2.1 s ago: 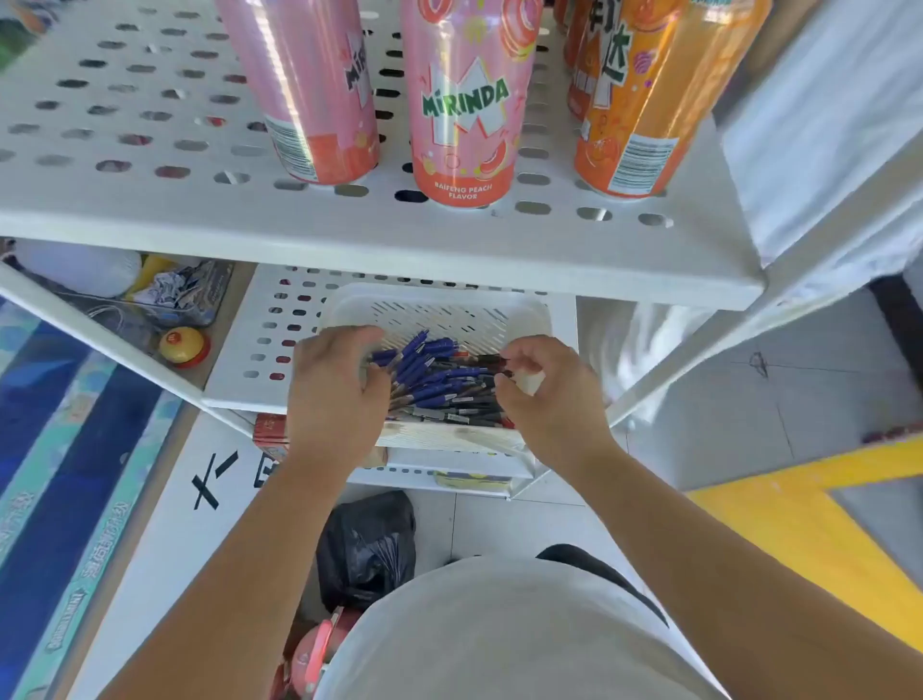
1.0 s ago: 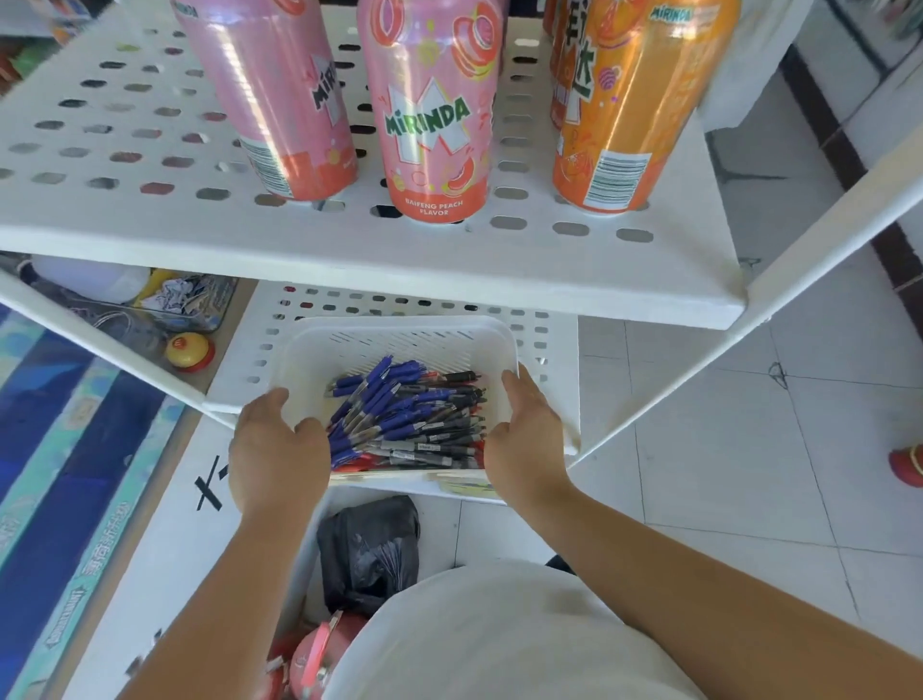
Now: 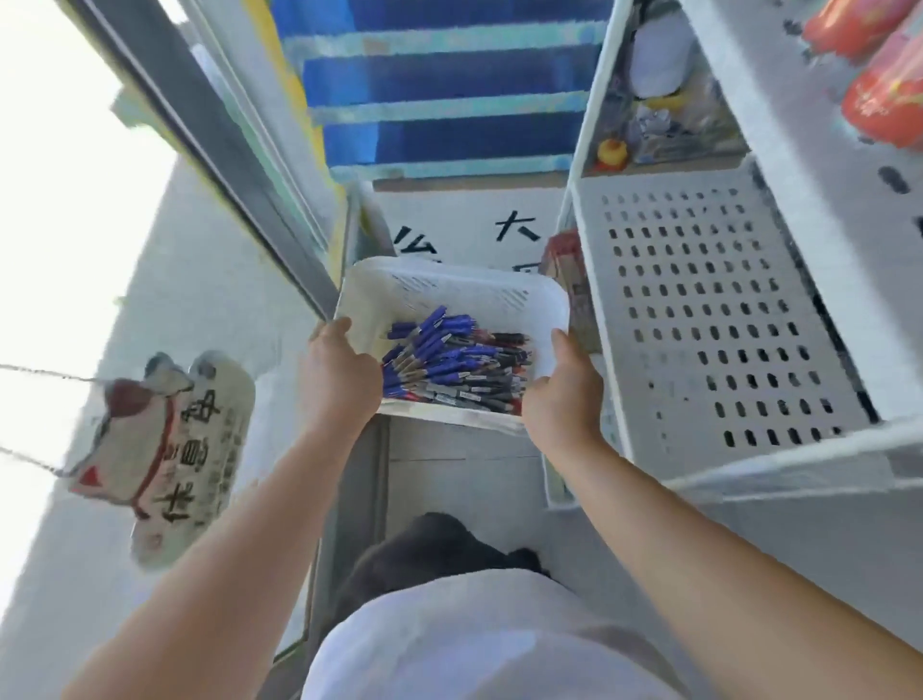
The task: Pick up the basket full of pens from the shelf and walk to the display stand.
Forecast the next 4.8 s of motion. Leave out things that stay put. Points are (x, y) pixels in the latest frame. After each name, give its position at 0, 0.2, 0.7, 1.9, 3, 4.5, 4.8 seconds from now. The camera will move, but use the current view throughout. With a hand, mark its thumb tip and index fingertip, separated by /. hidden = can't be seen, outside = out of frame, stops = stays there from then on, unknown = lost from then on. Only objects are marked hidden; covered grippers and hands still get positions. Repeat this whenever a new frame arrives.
white plastic basket of pens: (451, 343) (428, 402) (465, 597) outside outside outside outside
left hand: (350, 366)/(340, 317) (326, 437)/(311, 389) (331, 640)/(317, 564) outside outside outside outside
right hand: (557, 380)/(553, 341) (540, 429)/(535, 390) (613, 640)/(598, 582) unknown

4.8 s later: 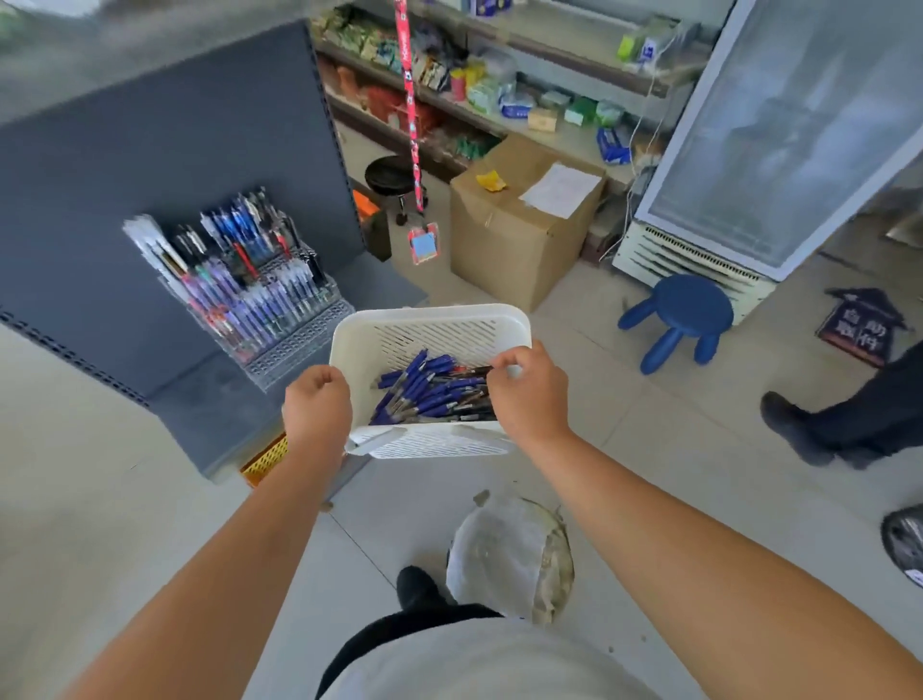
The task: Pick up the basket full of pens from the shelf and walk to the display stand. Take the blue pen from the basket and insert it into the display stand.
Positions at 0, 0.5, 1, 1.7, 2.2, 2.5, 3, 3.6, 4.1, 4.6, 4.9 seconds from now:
white plastic basket of pens: (430, 380) (329, 365) (332, 396) (374, 458) (388, 462) (386, 463) (390, 475) stops
left hand: (329, 388)/(349, 385) (233, 418)/(254, 390) (287, 451)/(297, 438) (343, 494)/(349, 490) (357, 489)/(347, 486) (364, 489)/(345, 486) (379, 505)/(358, 494) (385, 496)/(374, 484) (385, 488)/(377, 477) (375, 489)/(369, 480) (380, 492)/(372, 483)
right hand: (500, 370)/(491, 371) (383, 315)/(377, 323) (368, 345)/(362, 351) (398, 429)/(397, 436) (411, 432)/(407, 435) (406, 435)/(405, 439) (408, 449)/(407, 453) (412, 457)/(409, 456) (400, 469)/(393, 463) (393, 474)/(386, 466) (400, 478)/(387, 474)

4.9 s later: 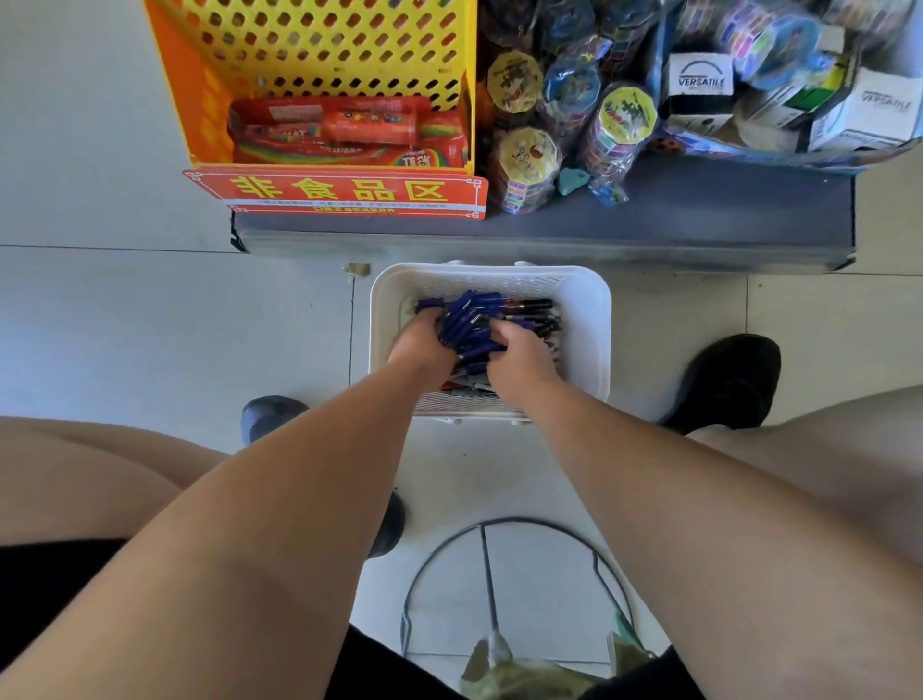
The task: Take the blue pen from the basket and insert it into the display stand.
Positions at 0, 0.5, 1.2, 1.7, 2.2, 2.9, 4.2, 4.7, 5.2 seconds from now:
blue click pen: hidden hidden hidden (468, 329) (520, 320) hidden hidden hidden hidden
blue click pen: hidden hidden hidden (455, 319) (479, 308) hidden hidden hidden hidden
left hand: (444, 348)/(448, 313) (449, 350)/(445, 332) (466, 344)/(462, 349) (478, 312)/(477, 336) (535, 255)/(528, 325) unknown
right hand: (501, 364)/(486, 326) (494, 362)/(481, 323) (481, 345)/(483, 326) (470, 356)/(469, 359) (481, 336)/(497, 346) unknown

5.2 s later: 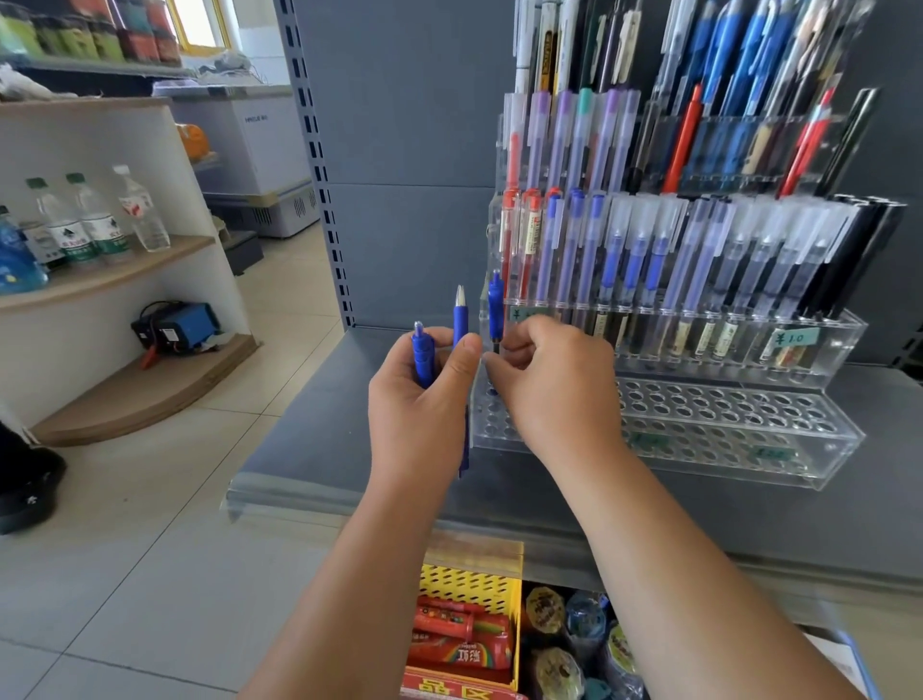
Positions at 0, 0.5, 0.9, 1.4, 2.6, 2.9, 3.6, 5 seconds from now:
blue click pen: (463, 378) (470, 380) (470, 398) (452, 380) (497, 336) (495, 353) (495, 374) (495, 374)
blue click pen: (425, 381) (430, 382) (426, 387) (415, 392) (454, 334) (456, 331) (482, 338) (490, 361)
left hand: (471, 331)/(471, 343) (476, 329)/(479, 348) (451, 338)/(454, 338) (438, 367)/(461, 372) (439, 328)/(469, 301) (450, 351)/(494, 306) (478, 337)/(494, 311) (450, 369)/(470, 349)
right hand: (484, 349)/(501, 344) (488, 351)/(495, 347) (488, 343)/(506, 319) (463, 387)/(434, 352) (492, 331)/(500, 317) (486, 347)/(499, 337) (487, 323)/(477, 303) (489, 337)/(488, 322)

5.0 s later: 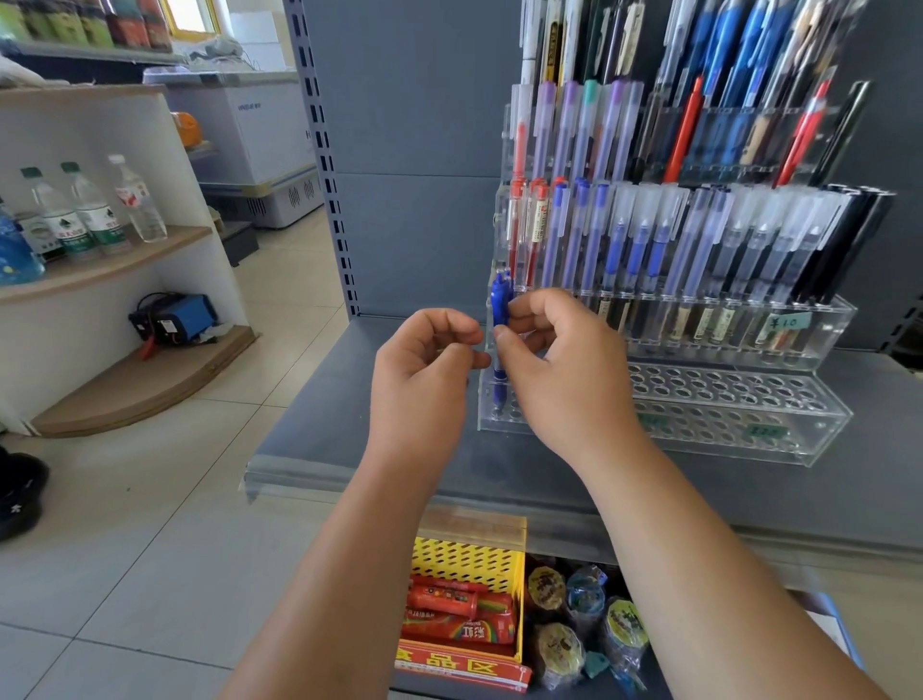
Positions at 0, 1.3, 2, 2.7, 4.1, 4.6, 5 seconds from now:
blue click pen: (499, 346) (517, 388) hidden hidden hidden hidden hidden
left hand: (461, 353)/(482, 334) outside outside outside outside outside outside
right hand: (498, 323)/(498, 309) outside/(600, 684) outside outside outside outside outside

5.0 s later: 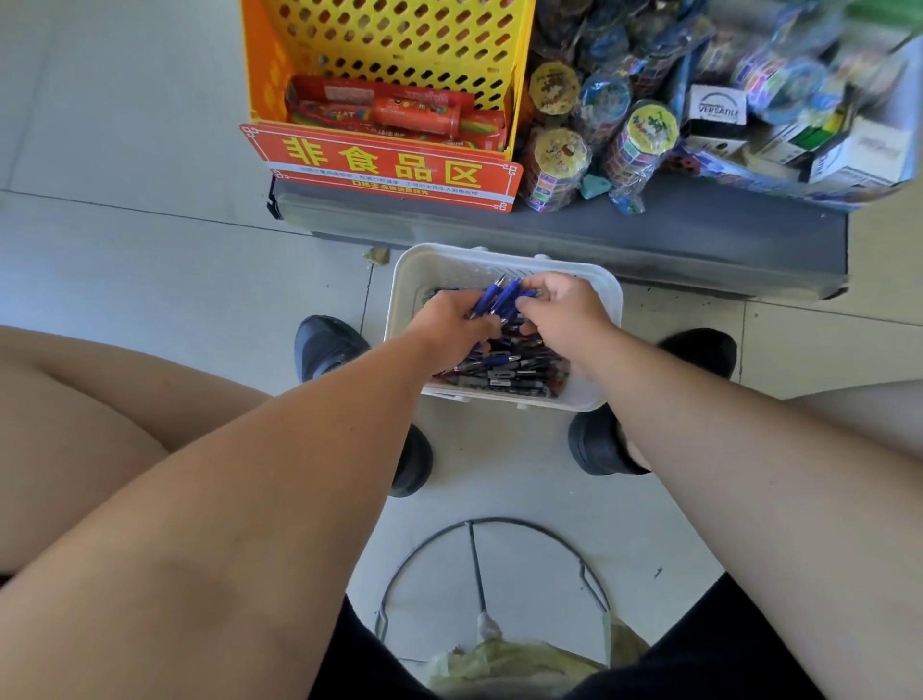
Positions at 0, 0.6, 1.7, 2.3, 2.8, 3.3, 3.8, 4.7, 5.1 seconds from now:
blue click pen: (508, 306) (551, 144) hidden hidden hidden hidden hidden hidden hidden
blue click pen: (490, 312) (530, 156) hidden hidden hidden hidden hidden hidden hidden
blue click pen: (473, 313) (492, 155) hidden hidden hidden hidden hidden hidden hidden
left hand: (496, 318)/(502, 317) (567, 139)/(565, 116) unknown
right hand: (522, 299)/(519, 283) (564, 118)/(554, 118) unknown

